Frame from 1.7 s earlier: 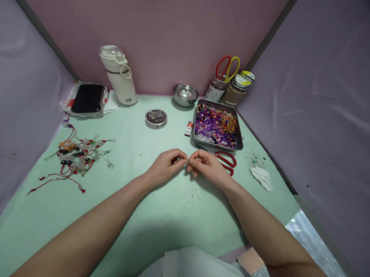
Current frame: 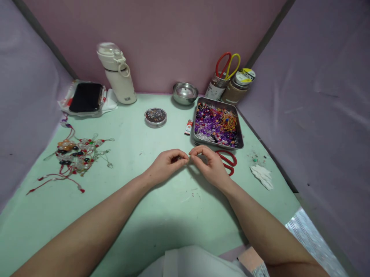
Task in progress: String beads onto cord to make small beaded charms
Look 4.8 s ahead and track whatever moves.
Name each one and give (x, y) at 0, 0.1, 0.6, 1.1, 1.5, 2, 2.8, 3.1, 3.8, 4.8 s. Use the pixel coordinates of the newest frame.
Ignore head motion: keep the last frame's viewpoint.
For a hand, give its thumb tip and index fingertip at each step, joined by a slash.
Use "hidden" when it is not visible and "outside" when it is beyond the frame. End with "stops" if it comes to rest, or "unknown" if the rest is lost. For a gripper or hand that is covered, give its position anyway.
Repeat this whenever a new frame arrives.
beaded charm on thin green cord: (189, 159) (189, 159) (188, 158) (184, 159) (185, 157) (180, 160) (184, 157) (184, 157) (186, 155) (190, 157)
left hand: (188, 160)/(189, 162) (188, 160)/(189, 162) (187, 158)/(188, 158) (185, 153)/(185, 154) (188, 154)/(186, 158) (186, 154)/(187, 156) (183, 152)/(184, 152) (182, 152)/(184, 152) (184, 155)/(187, 156) (189, 160)/(191, 160)
right hand: (192, 156)/(192, 159) (192, 156)/(191, 159) (191, 157)/(190, 159) (189, 159)/(188, 159) (185, 163)/(179, 163) (181, 173)/(179, 174) (188, 161)/(191, 165) (188, 162)/(190, 165) (187, 154)/(189, 159) (201, 144)/(201, 146)

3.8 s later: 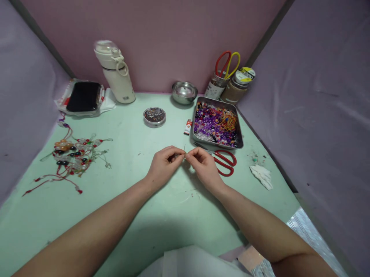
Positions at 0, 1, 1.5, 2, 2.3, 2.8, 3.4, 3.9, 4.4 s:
left hand: (183, 155)/(186, 156) (189, 160)/(190, 161) (190, 161)/(191, 163) (187, 155)/(187, 155) (187, 155)/(188, 154) (186, 155)/(189, 153) (186, 153)/(187, 151) (182, 149)/(184, 147) (187, 157)/(188, 157)
right hand: (186, 154)/(189, 159) (201, 144)/(200, 146) (194, 147)/(196, 150) (195, 149)/(195, 147) (192, 149)/(190, 149) (188, 155)/(190, 152) (187, 157)/(187, 158) (189, 157)/(189, 160) (190, 156)/(187, 150)

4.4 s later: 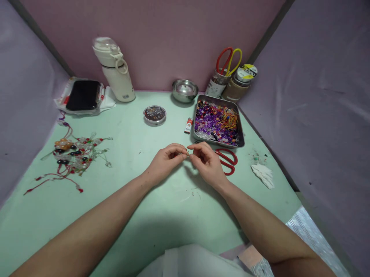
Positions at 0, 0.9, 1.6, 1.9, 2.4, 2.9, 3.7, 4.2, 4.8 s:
beaded charm on thin green cord: (188, 152) (187, 152) (188, 155) (183, 150) (180, 154) (187, 158) (188, 158) (190, 159) (189, 154)
left hand: (187, 156)/(188, 156) (185, 152)/(186, 152) (188, 157)/(186, 157) (183, 148)/(181, 149) (181, 154)/(183, 156) (184, 158)/(188, 161) (186, 157)/(188, 160) (190, 161)/(195, 159) (186, 153)/(188, 155)
right hand: (190, 155)/(188, 149) (199, 154)/(199, 158) (197, 147)/(199, 148) (190, 155)/(199, 150) (193, 155)/(189, 157) (190, 155)/(191, 156) (188, 158)/(190, 161) (189, 162)/(193, 165) (190, 153)/(190, 154)

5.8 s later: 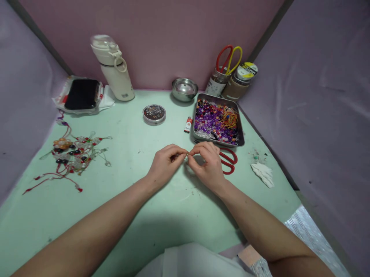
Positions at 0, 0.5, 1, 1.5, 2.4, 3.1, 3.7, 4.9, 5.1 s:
right hand: (191, 155)/(191, 156) (194, 151)/(193, 154) (192, 152)/(190, 155) (193, 154)/(191, 153) (193, 155)/(190, 149) (181, 164)/(176, 166) (189, 159)/(189, 163) (188, 153)/(191, 158) (187, 153)/(189, 152)

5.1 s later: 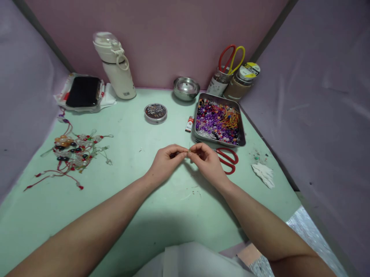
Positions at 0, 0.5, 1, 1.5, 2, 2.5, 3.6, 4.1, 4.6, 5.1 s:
left hand: (187, 153)/(190, 154) (190, 155)/(192, 155) (192, 160)/(195, 161) (193, 158)/(196, 158) (189, 153)/(191, 153) (189, 153)/(192, 151) (183, 146)/(184, 143) (187, 153)/(190, 154) (184, 152)/(187, 152) (183, 150)/(186, 150)
right hand: (188, 152)/(190, 151) (197, 147)/(197, 147) (197, 146)/(197, 149) (193, 151)/(192, 152) (192, 149)/(189, 149) (192, 152)/(192, 154) (191, 154)/(191, 158) (193, 154)/(189, 147) (191, 153)/(192, 156) (194, 158)/(195, 162)

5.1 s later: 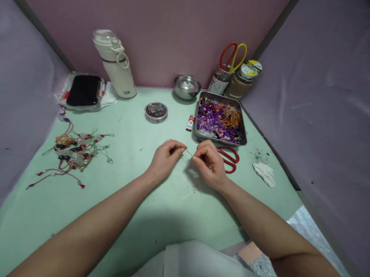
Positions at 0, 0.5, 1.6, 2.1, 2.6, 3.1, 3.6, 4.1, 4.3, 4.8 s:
beaded charm on thin green cord: (186, 150) (188, 152) (189, 151) (187, 150) (182, 150) (172, 146) (171, 149) (170, 152) (169, 153) (166, 155)
left hand: (184, 148)/(187, 149) (187, 148)/(191, 151) (188, 151)/(187, 152) (186, 149)/(186, 151) (181, 142)/(185, 145) (167, 133)/(173, 138) (170, 139)/(174, 141) (169, 139)/(171, 144) (166, 137)/(169, 142) (197, 166)/(199, 151)
right hand: (194, 157)/(196, 161) (203, 142)/(204, 145) (203, 142)/(204, 146) (201, 145)/(195, 140) (191, 151)/(189, 155) (200, 145)/(199, 149) (199, 149)/(195, 151) (200, 153)/(196, 156) (199, 150)/(194, 151) (196, 158)/(191, 159)

